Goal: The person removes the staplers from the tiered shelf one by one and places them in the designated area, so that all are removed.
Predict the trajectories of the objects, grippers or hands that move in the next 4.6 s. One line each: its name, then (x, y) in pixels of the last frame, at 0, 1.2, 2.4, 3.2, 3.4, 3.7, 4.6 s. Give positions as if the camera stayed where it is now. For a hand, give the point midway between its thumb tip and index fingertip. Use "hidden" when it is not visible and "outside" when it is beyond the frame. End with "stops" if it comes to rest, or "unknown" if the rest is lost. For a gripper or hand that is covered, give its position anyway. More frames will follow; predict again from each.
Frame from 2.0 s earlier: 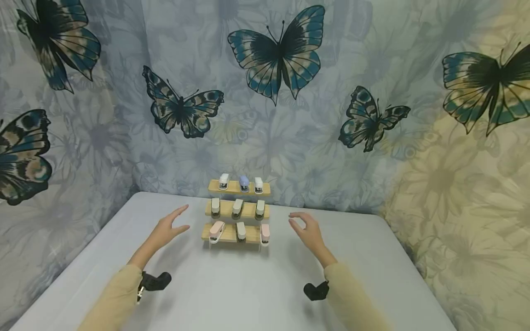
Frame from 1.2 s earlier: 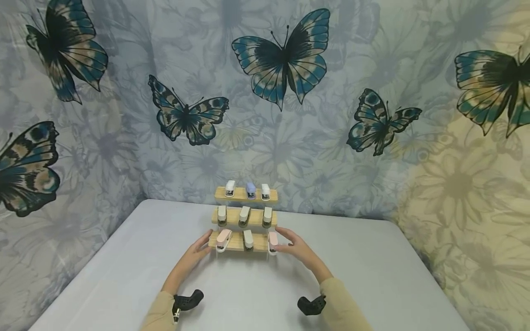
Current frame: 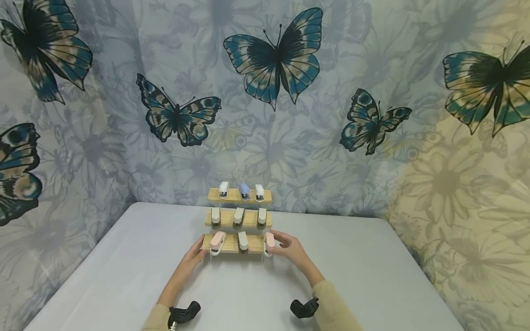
pink stapler: (269, 243) (289, 255) (290, 260) stops
right hand: (277, 240) (298, 253) (298, 257) (305, 244) (293, 242) (271, 244) (250, 237)

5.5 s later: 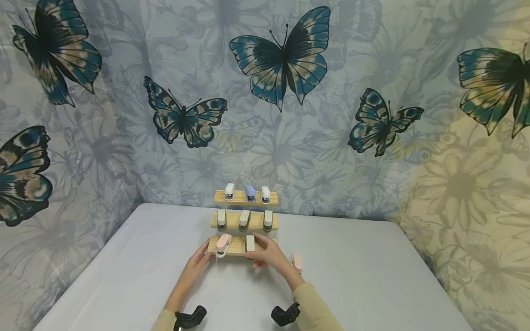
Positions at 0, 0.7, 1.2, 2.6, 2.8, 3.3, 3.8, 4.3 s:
cream and gray stapler: (250, 246) (263, 251) (285, 255) (318, 264) stops
right hand: (256, 244) (270, 248) (296, 250) (326, 259) (326, 259) (328, 261) (328, 262) (327, 252)

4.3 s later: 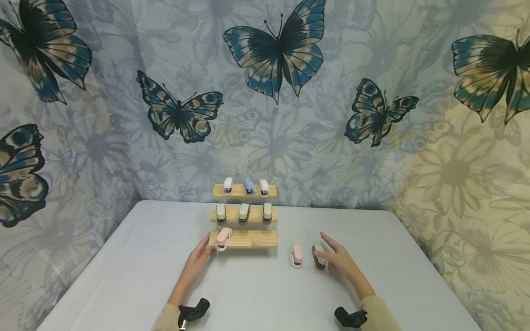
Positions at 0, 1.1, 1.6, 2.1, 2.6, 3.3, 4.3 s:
pink stapler: (224, 238) (224, 238) (223, 238) (224, 239) (226, 243) (257, 246) (331, 244)

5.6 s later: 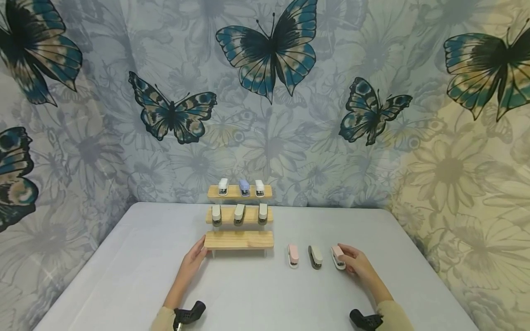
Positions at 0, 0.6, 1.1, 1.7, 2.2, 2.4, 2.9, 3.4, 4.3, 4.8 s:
right hand: (346, 251) (347, 254) (347, 253) (354, 236) (321, 221) (307, 218) (288, 216) (276, 213) (273, 210) unknown

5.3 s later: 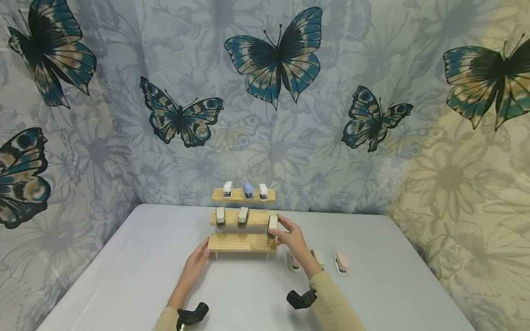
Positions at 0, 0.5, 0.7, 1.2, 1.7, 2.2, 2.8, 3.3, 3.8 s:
cream and gray stapler: (272, 225) (288, 247) (291, 257) (297, 286) (300, 294) (300, 296) stops
right hand: (283, 225) (300, 245) (302, 254) (307, 282) (309, 291) (309, 295) (310, 297) (311, 295) (312, 268)

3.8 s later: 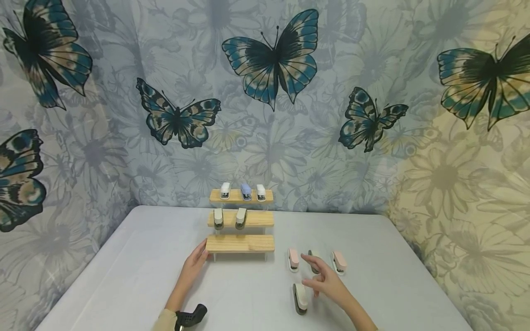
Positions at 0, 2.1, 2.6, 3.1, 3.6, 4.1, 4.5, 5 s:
cream and gray stapler: (241, 217) hidden (241, 218) (248, 227) (262, 234) (279, 247) (290, 256) (307, 270)

